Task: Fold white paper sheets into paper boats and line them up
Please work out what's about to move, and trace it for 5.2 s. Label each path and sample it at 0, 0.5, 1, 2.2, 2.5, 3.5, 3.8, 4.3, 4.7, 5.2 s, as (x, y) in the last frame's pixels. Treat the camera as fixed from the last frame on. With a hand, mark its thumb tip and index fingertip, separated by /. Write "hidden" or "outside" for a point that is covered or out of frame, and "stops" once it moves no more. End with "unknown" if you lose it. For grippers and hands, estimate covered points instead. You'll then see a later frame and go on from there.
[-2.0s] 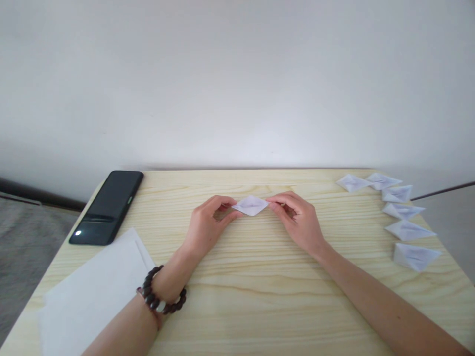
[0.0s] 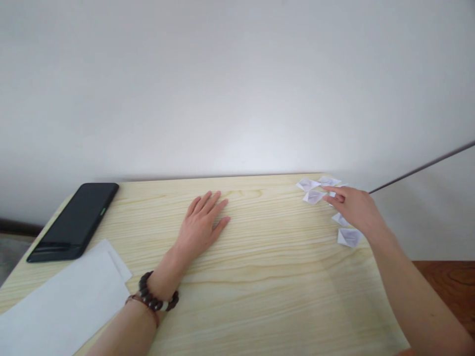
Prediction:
white paper sheet: (59, 307) (59, 307) (70, 309) (198, 228) (203, 227) (213, 227) (211, 219) (218, 218) (218, 216) (221, 219)
left hand: (227, 218)/(226, 202) (188, 248)/(189, 225) (120, 303)/(116, 272) (208, 232)/(209, 213) (215, 237)/(207, 214) (196, 223)/(192, 201) (193, 208)/(184, 198) (218, 211)/(215, 208) (217, 215)/(219, 209) (221, 215)/(223, 214)
right hand: (326, 196)/(323, 189) (235, 221)/(227, 217) (225, 219)/(219, 212) (223, 219)/(226, 202) (226, 217)/(226, 207) (221, 220)/(225, 213) (230, 212)/(231, 208) (229, 216)/(228, 210) (230, 217)/(225, 219) (232, 213)/(229, 217)

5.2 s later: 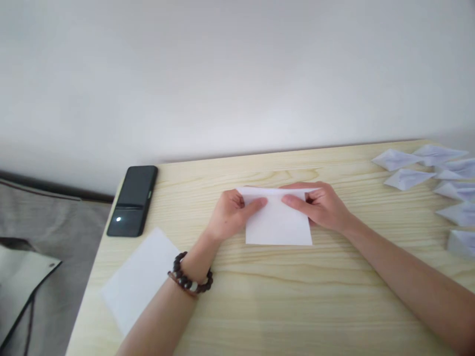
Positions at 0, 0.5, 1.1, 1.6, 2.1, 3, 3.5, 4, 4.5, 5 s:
white paper sheet: (278, 214) (278, 203) (275, 209) (269, 208) (271, 211) (270, 211) (270, 211) (270, 212) (275, 216) (273, 216)
left hand: (270, 202)/(270, 199) (246, 180)/(263, 189) (271, 206)/(264, 180) (268, 195)/(268, 190) (270, 195)/(269, 192) (269, 194)/(269, 192) (269, 195)/(270, 192) (269, 196)/(269, 193) (274, 199)/(275, 196) (270, 198)/(269, 199)
right hand: (284, 200)/(277, 202) (289, 198)/(278, 198) (293, 202)/(273, 196) (277, 198)/(272, 195) (276, 199)/(272, 193) (276, 200)/(272, 194) (275, 200)/(273, 194) (275, 201)/(273, 195) (279, 200)/(278, 203) (281, 201)/(281, 205)

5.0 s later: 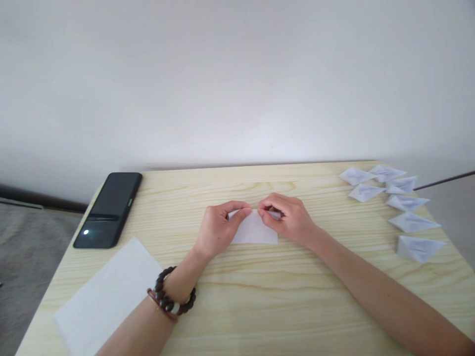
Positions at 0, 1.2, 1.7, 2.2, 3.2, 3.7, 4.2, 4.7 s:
white paper sheet: (254, 226) (266, 220) (260, 221) (255, 215) (248, 217) stops
left hand: (251, 209)/(251, 210) (242, 209)/(241, 209) (246, 205)/(246, 203) (244, 204)/(242, 208) (242, 208)/(246, 200) stops
right hand: (262, 212)/(261, 216) (269, 206)/(269, 212) (264, 210)/(267, 215) (267, 201)/(284, 211) (266, 211)/(251, 201) (270, 218)/(251, 208) stops

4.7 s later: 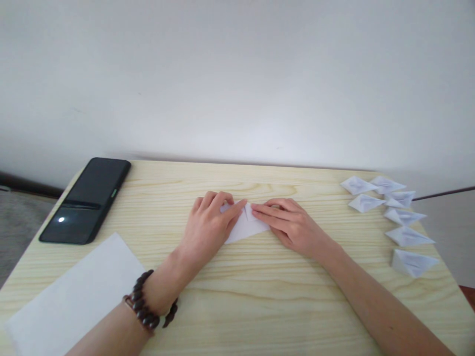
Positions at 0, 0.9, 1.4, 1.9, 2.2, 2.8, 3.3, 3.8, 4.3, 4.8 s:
white paper sheet: (246, 222) (246, 221) (247, 221) (249, 222) (250, 220) (244, 221) (247, 221) (249, 219) (244, 195) (243, 200)
left hand: (238, 211)/(246, 202) (235, 212)/(244, 203) (248, 216)/(245, 203) (248, 216)/(244, 203) (247, 215)/(243, 203) (249, 217)/(243, 200) (249, 216)/(248, 204) (247, 216)/(247, 202) (245, 193)/(246, 179) (238, 191)/(240, 184)
right hand: (270, 223)/(251, 213) (271, 225)/(256, 218) (265, 217)/(252, 207) (272, 218)/(259, 213) (285, 225)/(271, 220) (258, 213)/(247, 207) (270, 220)/(259, 214) (286, 235)/(275, 230) (254, 184)/(250, 175) (255, 190)/(250, 186)

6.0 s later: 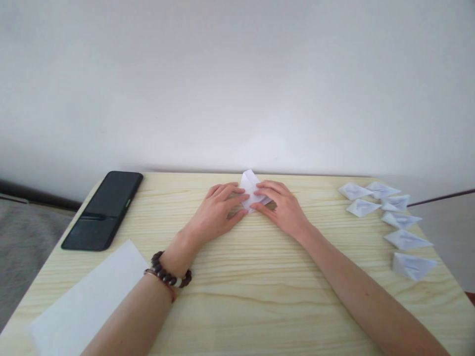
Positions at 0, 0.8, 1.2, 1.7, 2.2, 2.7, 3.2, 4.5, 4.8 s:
left hand: (245, 210)/(250, 198) (244, 203)/(245, 203) (251, 211)/(250, 208) (244, 202)/(244, 199) (243, 203)/(246, 203) (242, 204)/(245, 204) (243, 205)/(245, 205) stops
right hand: (252, 206)/(253, 195) (258, 200)/(258, 203) (261, 194)/(263, 199) (261, 196)/(260, 199) (258, 195)/(264, 199) (259, 195)/(264, 199) (258, 195)/(264, 199) (256, 201)/(260, 190) (264, 200)/(260, 188)

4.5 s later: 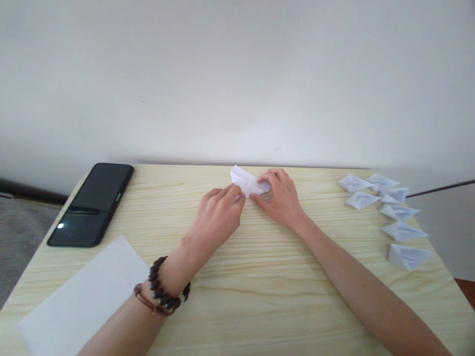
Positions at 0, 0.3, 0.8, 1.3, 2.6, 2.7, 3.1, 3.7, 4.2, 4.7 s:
white paper sheet: (247, 183) (247, 184) (247, 183) (248, 183) (247, 183) (247, 183) (245, 188) (248, 193) (249, 201) (248, 202)
left hand: (235, 202)/(242, 202) (234, 202)/(241, 202) (235, 202)/(242, 201) (234, 203)/(242, 201) (237, 207)/(247, 204) (236, 206)/(246, 205) (241, 203)/(248, 203) (241, 201)/(237, 183) (245, 209)/(242, 190) (240, 199)/(242, 191)
right hand: (254, 194)/(258, 183) (262, 193)/(257, 180) (257, 193)/(260, 180) (272, 191)/(262, 177) (254, 193)/(257, 174) (259, 190)/(257, 171) (254, 194)/(254, 176) (251, 199)/(250, 180) (250, 206)/(246, 188) (253, 205)/(248, 186)

